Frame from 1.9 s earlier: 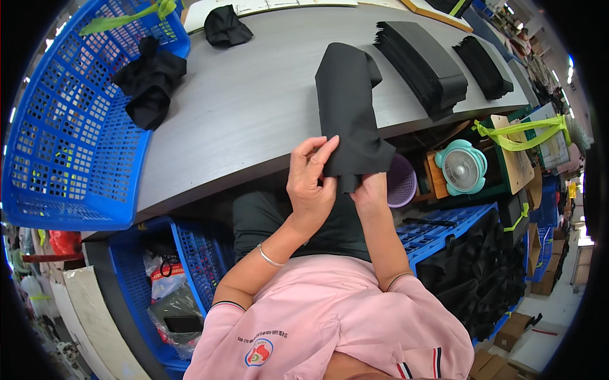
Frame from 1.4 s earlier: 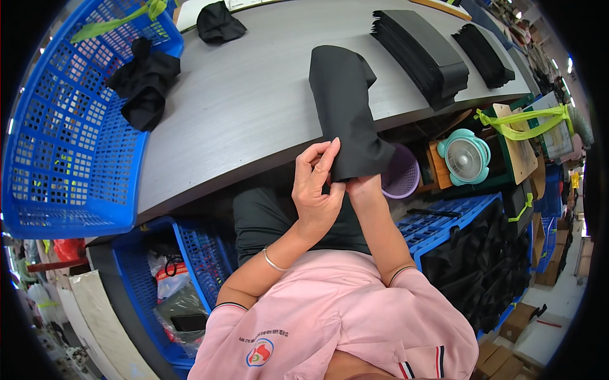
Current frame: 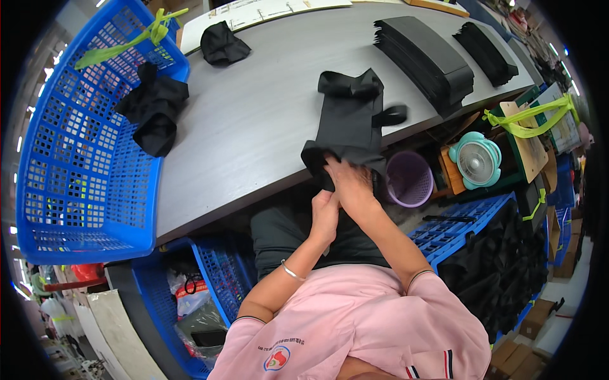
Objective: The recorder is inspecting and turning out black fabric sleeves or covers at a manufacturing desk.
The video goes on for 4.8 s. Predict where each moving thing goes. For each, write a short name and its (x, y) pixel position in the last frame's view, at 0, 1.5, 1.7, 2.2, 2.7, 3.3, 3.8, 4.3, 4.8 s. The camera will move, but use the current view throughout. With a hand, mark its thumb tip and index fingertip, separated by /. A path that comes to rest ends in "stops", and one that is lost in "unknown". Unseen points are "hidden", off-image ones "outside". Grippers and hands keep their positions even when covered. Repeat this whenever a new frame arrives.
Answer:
black fabric cover with strap: (349, 126) (335, 206) (314, 187) (304, 165) (313, 151) (324, 159) (497, 241) hidden hidden
left hand: (344, 193)/(349, 192) (314, 204)/(317, 194) (297, 184)/(299, 172) (287, 162)/(275, 147) (308, 151)/(324, 130) (328, 163)/(317, 125) (309, 156)/(315, 148) (259, 126)/(261, 120) (165, 133)/(159, 123)
right hand: (333, 174)/(327, 155) (351, 186)/(352, 180) (377, 174)/(388, 162) (330, 174)/(343, 178) (340, 173)/(342, 157) (342, 194)/(344, 178) (483, 278)/(485, 268) (495, 330)/(496, 327) (468, 222)/(476, 209)

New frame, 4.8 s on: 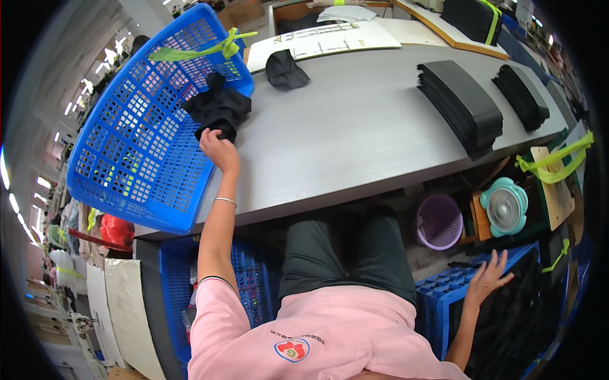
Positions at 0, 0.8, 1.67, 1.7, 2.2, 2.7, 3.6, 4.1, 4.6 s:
black fabric cover with strap: (220, 112) (347, 155) (397, 214) (399, 216) (415, 221) (407, 212) (359, 228) (348, 249) (372, 249)
left hand: (224, 137)/(220, 128) (346, 180)/(345, 178) (399, 258)/(400, 249) (393, 245)/(394, 231) (394, 230)/(375, 181) (370, 209)/(376, 208) (354, 184)/(355, 183) (327, 182)/(340, 192) (345, 247)/(359, 237)
right hand: (486, 265)/(495, 252) (345, 202)/(345, 196) (370, 193)/(367, 165) (378, 188)/(373, 160) (398, 170)/(389, 164) (392, 176)/(384, 168) (379, 231)/(404, 203) (381, 218)/(383, 235) (318, 227)/(322, 238)

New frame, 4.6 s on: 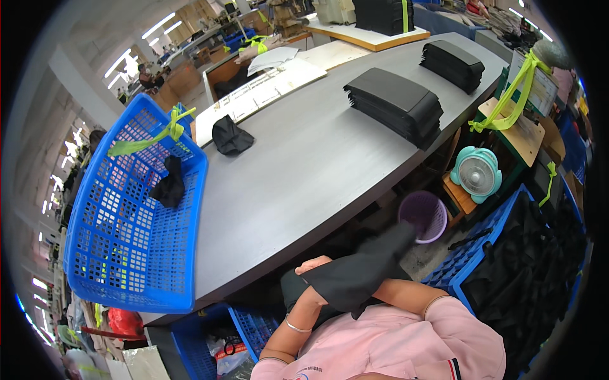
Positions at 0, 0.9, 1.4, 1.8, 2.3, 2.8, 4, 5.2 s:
black fabric cover with strap: (357, 272) (312, 279) (299, 284) (324, 268) (322, 271) (310, 262) (310, 197) (310, 180)
left hand: (330, 279)/(340, 266) (318, 245)/(311, 227) (301, 277)/(304, 256) (338, 269)/(340, 249) (336, 275)/(335, 258) (313, 264)/(314, 248) (305, 217)/(309, 204) (292, 220)/(272, 204)
right hand: (304, 269)/(312, 277) (334, 251)/(339, 243) (351, 252)/(355, 260) (363, 204)/(349, 206) (347, 237)/(343, 224) (345, 244)/(345, 242) (344, 204)/(345, 190) (378, 130)/(385, 114)

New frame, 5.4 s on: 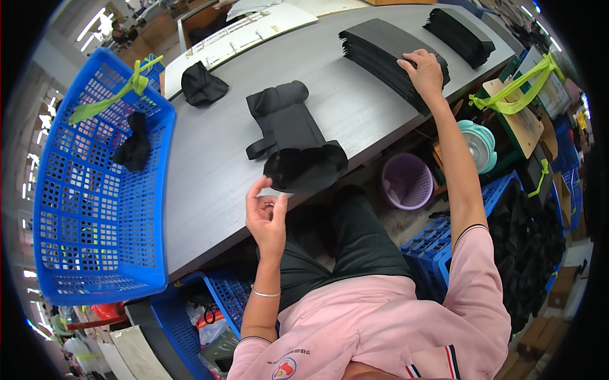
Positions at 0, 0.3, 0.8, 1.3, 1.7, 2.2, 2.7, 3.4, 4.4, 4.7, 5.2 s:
black fabric cover with strap: (295, 136) (295, 136) (295, 136) (295, 136) (295, 136) (295, 136) (295, 136) (295, 136) (343, 155) (340, 164) (343, 170)
black stiff panel: (397, 41) (397, 41) (397, 41) (394, 41) (386, 92) (373, 200) (375, 225) (344, 214) hidden hidden hidden
left hand: (283, 196)/(265, 178) (325, 214)/(325, 198) (339, 368)/(366, 356) (328, 379)/(352, 369) outside/(350, 372) (351, 207)/(371, 205) (356, 211)/(392, 200) (328, 208)/(321, 192) (344, 234)/(332, 200) (327, 216)/(326, 190) (332, 231)/(343, 205)
right hand: (400, 61)/(406, 54) (397, 74)/(404, 77) (404, 62)/(406, 59) (404, 59)/(406, 55) (397, 126)/(399, 123) (375, 206)/(379, 200) (386, 257)/(385, 258) (371, 231)/(372, 209) (359, 167)/(347, 153) (363, 163)/(348, 155) (359, 177)/(344, 164)

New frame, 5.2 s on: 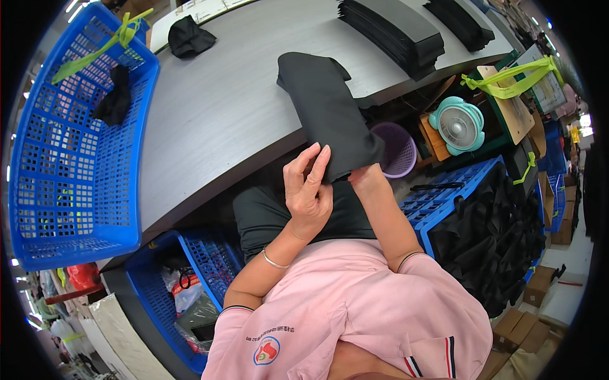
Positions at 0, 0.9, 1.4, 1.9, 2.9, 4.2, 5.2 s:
black fabric cover with strap: (329, 116) (319, 103) (311, 95) (304, 101) (272, 156) (307, 176) (294, 155)
left hand: (314, 182)/(327, 151) (279, 167)/(277, 147) (302, 163)/(308, 156) (311, 169)/(313, 166) (259, 159)/(254, 145) (292, 177)/(285, 160) (280, 158)/(277, 153)
right hand: (345, 128)/(330, 115) (308, 128)/(313, 112) (298, 146)/(299, 131) (296, 158)/(295, 148) (320, 199)/(320, 197) (321, 165)/(323, 156) (313, 144)/(328, 152)

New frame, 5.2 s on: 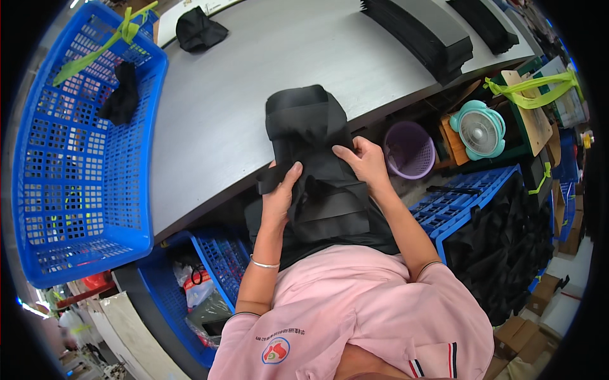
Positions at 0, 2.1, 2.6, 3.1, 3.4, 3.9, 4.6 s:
black fabric cover with strap: (314, 163) (315, 131) (316, 143) (322, 182) (335, 195) (376, 179) hidden
left hand: (299, 164)/(295, 157) (320, 165)/(322, 119) (316, 152)/(307, 126) (298, 166)/(291, 147) (297, 176)/(314, 156) (337, 151)/(335, 129) (255, 132)/(257, 120)
right hand: (334, 149)/(349, 158) (331, 96)/(323, 76) (349, 133)/(346, 134) (350, 180)/(344, 180) (358, 178)/(343, 176) (397, 218)/(395, 196) (514, 274)/(511, 277)

